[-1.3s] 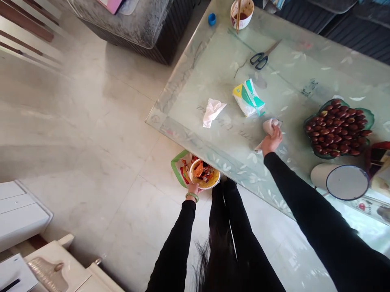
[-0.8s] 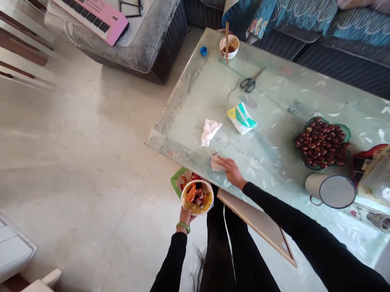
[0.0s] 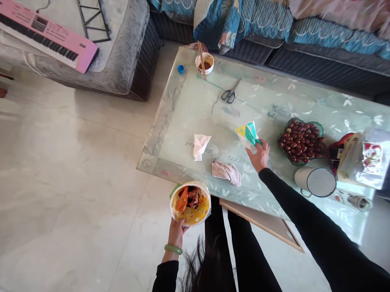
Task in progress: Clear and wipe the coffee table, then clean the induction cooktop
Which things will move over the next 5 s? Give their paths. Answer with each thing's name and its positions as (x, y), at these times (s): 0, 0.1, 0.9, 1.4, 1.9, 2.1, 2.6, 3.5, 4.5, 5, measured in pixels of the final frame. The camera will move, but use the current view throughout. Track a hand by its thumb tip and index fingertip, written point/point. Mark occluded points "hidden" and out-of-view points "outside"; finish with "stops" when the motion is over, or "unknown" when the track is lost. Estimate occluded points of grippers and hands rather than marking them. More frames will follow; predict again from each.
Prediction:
small yellow waste basket: (191, 204) (192, 200) (200, 188) (202, 184) (205, 185) (206, 187) (203, 199) (199, 192) (178, 181) (176, 170)
green, yellow and white tissue pack: (249, 135) (258, 144) (311, 146) (313, 144) stops
crumpled white tissue: (200, 146) (200, 146) (200, 146) (200, 146) (200, 146) (200, 146) (200, 146) (200, 146) (201, 144) (214, 151)
left hand: (185, 216)/(179, 208) (187, 212)/(181, 204) (196, 200)/(190, 190) (199, 196)/(192, 186) (202, 197)/(195, 190) (203, 201)/(196, 193) (199, 214)/(193, 204) (198, 205)/(190, 198) (171, 193)/(168, 186) (168, 183)/(167, 175)
right hand: (247, 149)/(251, 144) (256, 156)/(261, 152) (303, 154)/(311, 154) (276, 216)/(270, 216) (280, 213)/(271, 209) (280, 212)/(271, 210) (281, 210)/(271, 206) (240, 201)/(240, 193) (200, 148)/(202, 148) unknown

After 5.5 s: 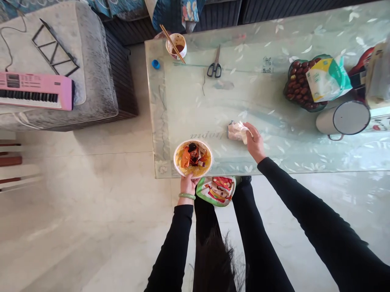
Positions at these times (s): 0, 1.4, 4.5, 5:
small yellow waste basket: (193, 158) (202, 193) (158, 192) (146, 170)
pale pink wiping cloth: (236, 132) (246, 133) (206, 169) (148, 165)
crumpled white tissue: (241, 131) (256, 132) hidden hidden
left hand: (193, 173)/(188, 167) (198, 206)/(193, 199) (155, 197)/(155, 192) (144, 170)/(145, 166)
right hand: (248, 131)/(242, 124) (248, 142)/(247, 131) (204, 177)/(205, 166) (146, 174)/(143, 164)

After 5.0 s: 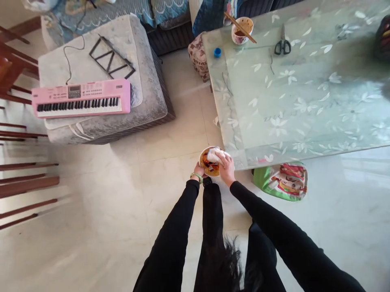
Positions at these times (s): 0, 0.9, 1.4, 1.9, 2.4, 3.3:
small yellow waste basket: (211, 162) (207, 135) (204, 122) (203, 120) (200, 113) (200, 111)
pale pink wiping cloth: (216, 156) (221, 122) (257, 103) (259, 97) (211, 93) (228, 114)
left hand: (211, 161)/(207, 160) (205, 135)/(202, 132) (203, 122)/(200, 119) (201, 118)/(198, 116) (197, 111)/(196, 110) (195, 109)/(194, 107)
right hand: (221, 163)/(216, 153) (228, 131)/(224, 118) (257, 115)/(260, 102) (259, 108)/(261, 98) (212, 104)/(209, 91) (224, 124)/(231, 115)

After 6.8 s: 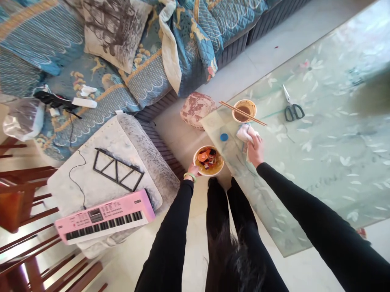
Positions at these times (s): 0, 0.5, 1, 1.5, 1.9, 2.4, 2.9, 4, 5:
small yellow waste basket: (208, 161) (206, 159) (203, 158) (201, 157) (200, 171) (266, 165) (279, 160) stops
pale pink wiping cloth: (246, 134) (212, 143) (220, 138) (275, 150) (289, 163) (326, 128) (360, 164) (359, 125) (370, 82)
black-handled scissors: (291, 107) (291, 107) (291, 107) (291, 107) (291, 107) (291, 107) (291, 107) (290, 108) (257, 85)
blue bottle cap: (224, 137) (219, 142) (213, 146) (207, 151) (211, 161) (280, 155) (291, 149) (288, 152) (288, 152)
right hand: (249, 143)/(246, 133) (217, 151)/(211, 143) (223, 150)/(219, 138) (267, 160)/(277, 147) (285, 177)/(290, 166) (309, 135)/(318, 124) (338, 169)/(347, 157) (345, 136)/(358, 123) (351, 90)/(360, 80)

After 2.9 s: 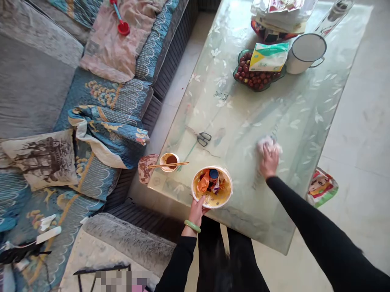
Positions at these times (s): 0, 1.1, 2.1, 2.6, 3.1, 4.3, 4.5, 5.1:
pale pink wiping cloth: (268, 147) (249, 121) (233, 95) (224, 92) (212, 86) (179, 135) (176, 130) (209, 153)
black-handled scissors: (202, 137) (201, 140) (175, 135) (175, 135) (176, 135) (140, 158) (156, 177) (182, 160)
left hand: (206, 195)/(201, 191) (197, 136)/(202, 135) (175, 142)/(172, 137) (174, 142)/(172, 137) (174, 143)/(172, 137) (148, 158)/(150, 159) (159, 176)/(160, 177) (181, 167)/(179, 159)
right hand: (261, 159)/(259, 146) (248, 132)/(247, 121) (228, 104)/(229, 95) (227, 102)/(224, 92) (214, 96)/(210, 89) (185, 136)/(177, 136) (183, 137)/(174, 134) (216, 157)/(207, 156)

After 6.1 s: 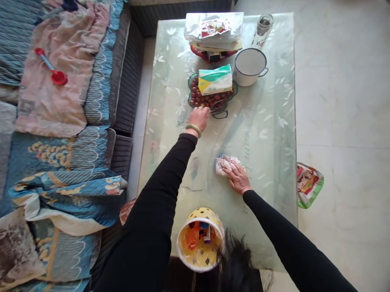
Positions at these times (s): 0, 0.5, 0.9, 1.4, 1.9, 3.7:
pale pink wiping cloth: (226, 166) (227, 167) (229, 167) (226, 182) (227, 181) (176, 214)
black-handled scissors: (215, 113) (211, 102) (208, 107) stops
left hand: (207, 117)/(210, 113) (204, 106)/(203, 102) (174, 227)/(180, 228) (146, 224)/(150, 220) (149, 214)/(148, 216) unknown
right hand: (230, 178)/(222, 169) (231, 178)/(222, 169) (233, 179)/(226, 169) (233, 193)/(224, 186) (233, 190)/(226, 183) (181, 207)/(175, 214)

